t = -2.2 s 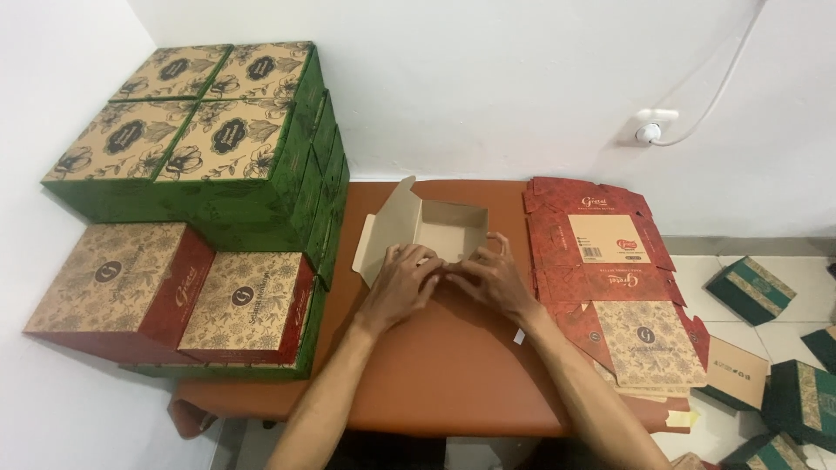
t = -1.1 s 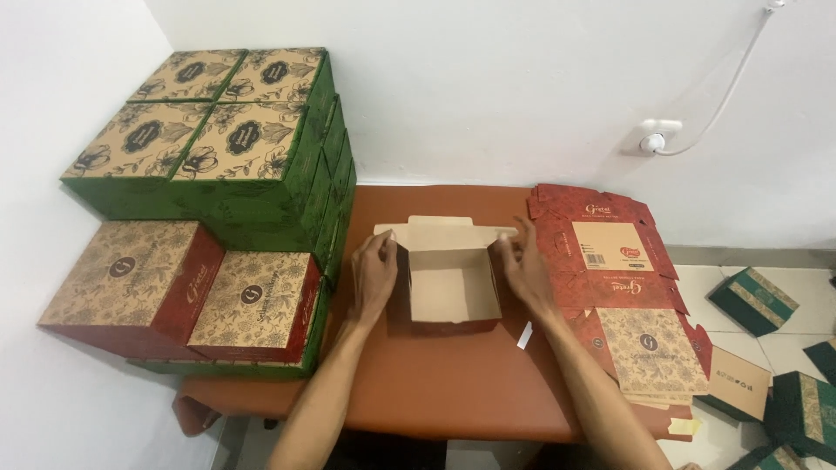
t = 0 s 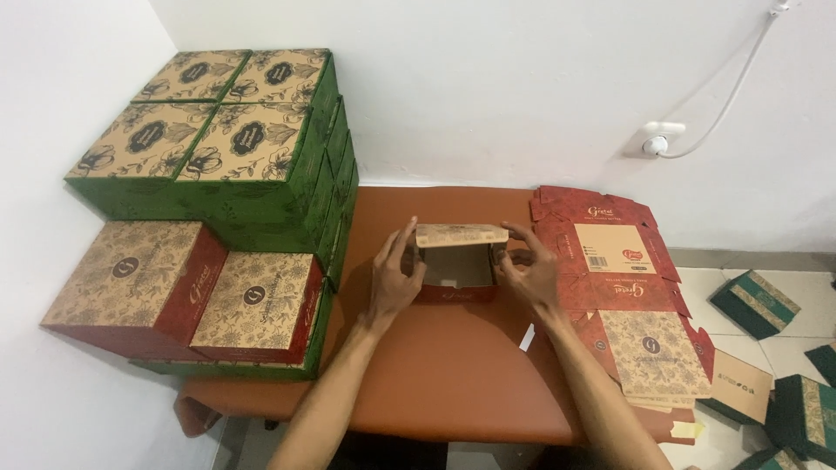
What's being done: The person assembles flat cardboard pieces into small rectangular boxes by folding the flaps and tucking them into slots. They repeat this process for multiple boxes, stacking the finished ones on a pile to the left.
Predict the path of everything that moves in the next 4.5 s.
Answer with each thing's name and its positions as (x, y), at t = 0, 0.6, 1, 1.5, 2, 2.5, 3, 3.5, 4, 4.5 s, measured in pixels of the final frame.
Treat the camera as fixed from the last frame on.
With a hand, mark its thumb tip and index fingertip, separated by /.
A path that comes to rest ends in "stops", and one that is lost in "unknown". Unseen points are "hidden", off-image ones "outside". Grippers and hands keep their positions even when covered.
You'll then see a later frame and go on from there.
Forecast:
red and tan floral cardboard box: (458, 261) (457, 259) (454, 260) (454, 261) (455, 261) (454, 261) (455, 262) (430, 297) (233, 295) (239, 290)
left hand: (416, 261)/(416, 220) (432, 286)/(435, 232) (440, 280)/(449, 265) (430, 290)/(448, 268) (429, 296)/(449, 268) (428, 296)/(448, 271) (450, 306)/(433, 233) (448, 344)/(389, 285) (300, 328)/(188, 356) (328, 330)/(264, 356)
right hand: (502, 252)/(503, 224) (478, 287)/(472, 248) (470, 281)/(464, 263) (471, 284)/(464, 265) (471, 282)/(465, 266) (463, 289)/(462, 272) (467, 287)/(467, 264) (501, 248)/(489, 229) (486, 253)/(480, 235) (492, 252)/(495, 232)

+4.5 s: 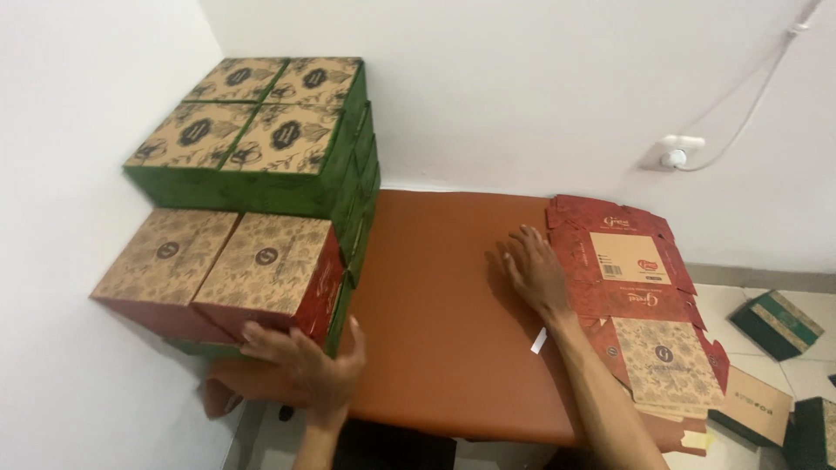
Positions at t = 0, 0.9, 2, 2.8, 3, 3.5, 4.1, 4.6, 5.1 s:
flat red and tan cardboard box blank: (637, 299) (639, 298) (623, 292) (680, 246) (704, 229) (548, 208) (470, 234) (460, 228) (465, 228)
left hand: (349, 318)/(292, 335) (476, 275)/(479, 258) (472, 276)/(472, 261) (476, 279)/(476, 250) (476, 279)/(476, 248) (433, 242)/(437, 218) (434, 253)/(433, 221) (416, 254)/(415, 222) (419, 245)/(410, 211)
right hand: (507, 256)/(511, 236) (564, 263)/(586, 257) (593, 245)/(591, 252) (714, 193)/(718, 186) (752, 199)/(765, 172) (641, 186)/(640, 180) (529, 276)/(552, 252) (538, 255)/(550, 237) (503, 269)/(509, 241)

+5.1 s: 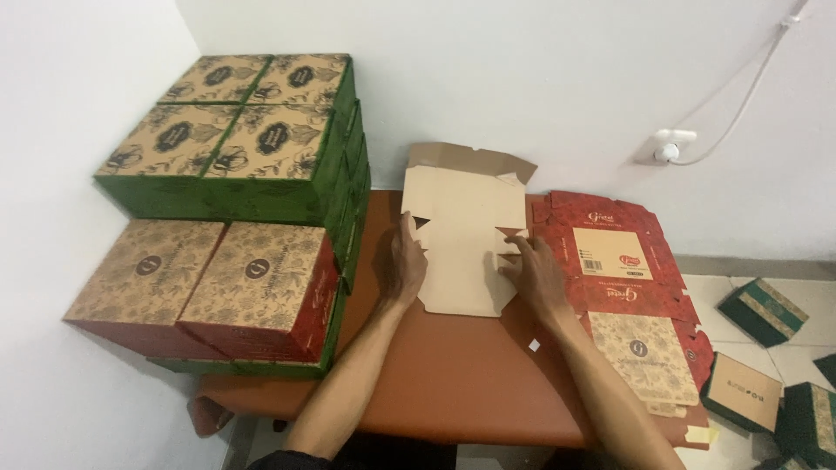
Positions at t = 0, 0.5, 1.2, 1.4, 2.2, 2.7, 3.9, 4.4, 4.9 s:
left hand: (417, 249)/(406, 214) (425, 239)/(411, 228) (455, 279)/(468, 270) (456, 280)/(468, 271) (453, 281)/(455, 262) (461, 287)/(459, 267) (467, 337)/(465, 285) (465, 319)/(462, 284) (468, 322)/(464, 283)
right hand: (503, 270)/(508, 242) (482, 265)/(473, 257) (491, 301)/(481, 279) (488, 287)/(481, 278) (471, 300)/(469, 276) (472, 292)/(474, 266) (472, 334)/(475, 289) (470, 316)/(475, 288) (475, 314)/(472, 283)

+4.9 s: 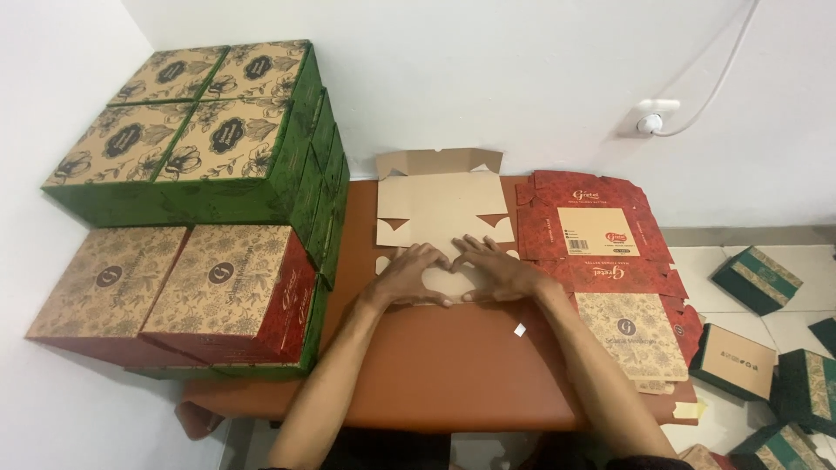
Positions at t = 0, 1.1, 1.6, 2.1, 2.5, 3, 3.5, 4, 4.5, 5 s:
flat red and tan cardboard box blank: (443, 230) (450, 231) (448, 232) (447, 230) (452, 230) (449, 219) (452, 232) (451, 246) (452, 245) (450, 236)
left hand: (452, 311)/(448, 271) (420, 258)/(431, 243) (420, 257)/(432, 243) (433, 252)/(436, 214) (429, 254)/(423, 241) (447, 253)/(449, 250) (420, 233)/(377, 189) (420, 257)/(403, 223) (429, 256)/(401, 206) (396, 235)/(407, 243)
right hand: (459, 302)/(456, 271) (476, 253)/(493, 212) (461, 266)/(460, 223) (455, 266)/(446, 249) (488, 246)/(497, 241) (514, 220)/(496, 238) (488, 218)/(491, 239) (464, 260)/(472, 226) (460, 257)/(470, 217) (489, 234)/(492, 229)

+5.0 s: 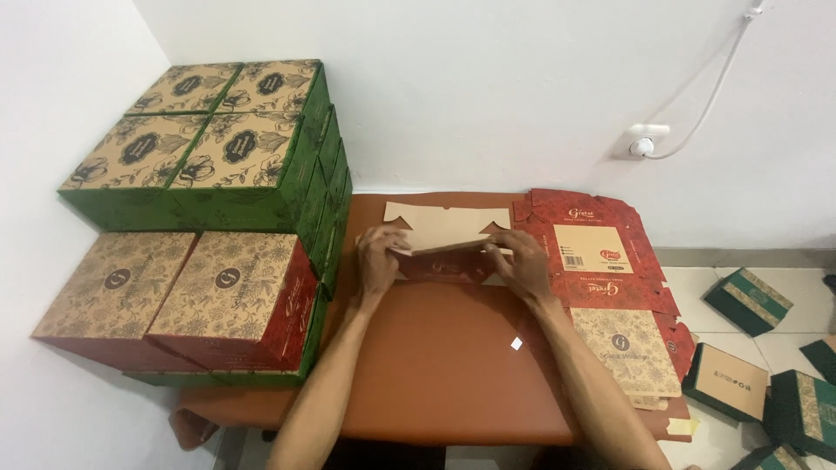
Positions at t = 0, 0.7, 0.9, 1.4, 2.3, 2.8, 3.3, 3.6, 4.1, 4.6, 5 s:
flat red and tan cardboard box blank: (448, 248) (447, 251) (434, 256) (450, 300) (441, 275) stops
left hand: (395, 246)/(406, 253) (445, 270)/(444, 266) (442, 260)/(428, 259) (437, 309)/(451, 289) (457, 295)/(457, 270) (454, 297)/(460, 270) (453, 297)/(460, 270) (440, 279)/(451, 263) (398, 245)/(393, 252) (426, 278)/(429, 260) (453, 292)/(445, 263)
right hand: (486, 246)/(489, 242) (470, 265)/(467, 243) (457, 275)/(456, 262) (470, 275)/(471, 234) (481, 256)/(480, 241) (497, 230)/(492, 226) (500, 236)/(491, 252) (464, 268)/(460, 255) (453, 297)/(455, 261) (454, 289)/(454, 263) (462, 277)/(460, 250)

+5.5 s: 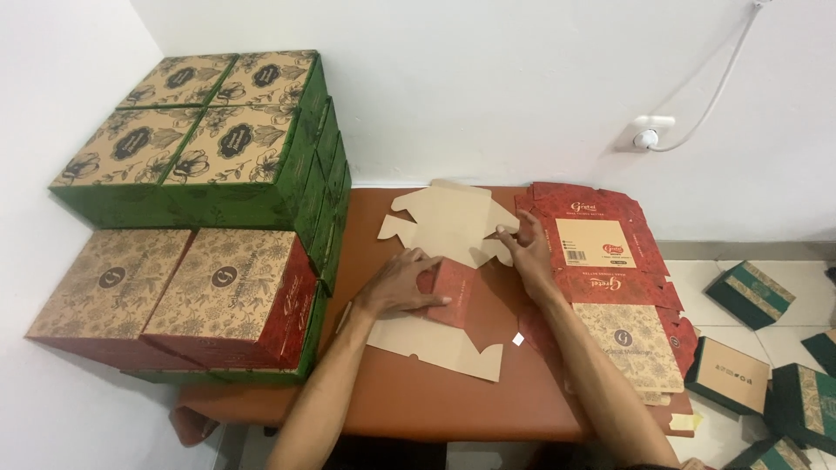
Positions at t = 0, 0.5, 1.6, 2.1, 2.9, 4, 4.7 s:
flat red and tan cardboard box blank: (441, 274) (442, 273) (448, 261) (432, 248) (441, 257) (434, 239) (453, 257)
left hand: (448, 308)/(442, 264) (454, 299)/(447, 276) (389, 243)/(400, 219) (384, 239)/(387, 223) (441, 334)/(442, 280) (444, 267)/(439, 243) (461, 319)/(448, 283)
right hand: (497, 229)/(519, 210) (492, 233)/(507, 212) (504, 231)/(506, 211) (470, 269)/(469, 251) (477, 318)/(470, 266) (455, 268)/(453, 252) (493, 231)/(501, 217)

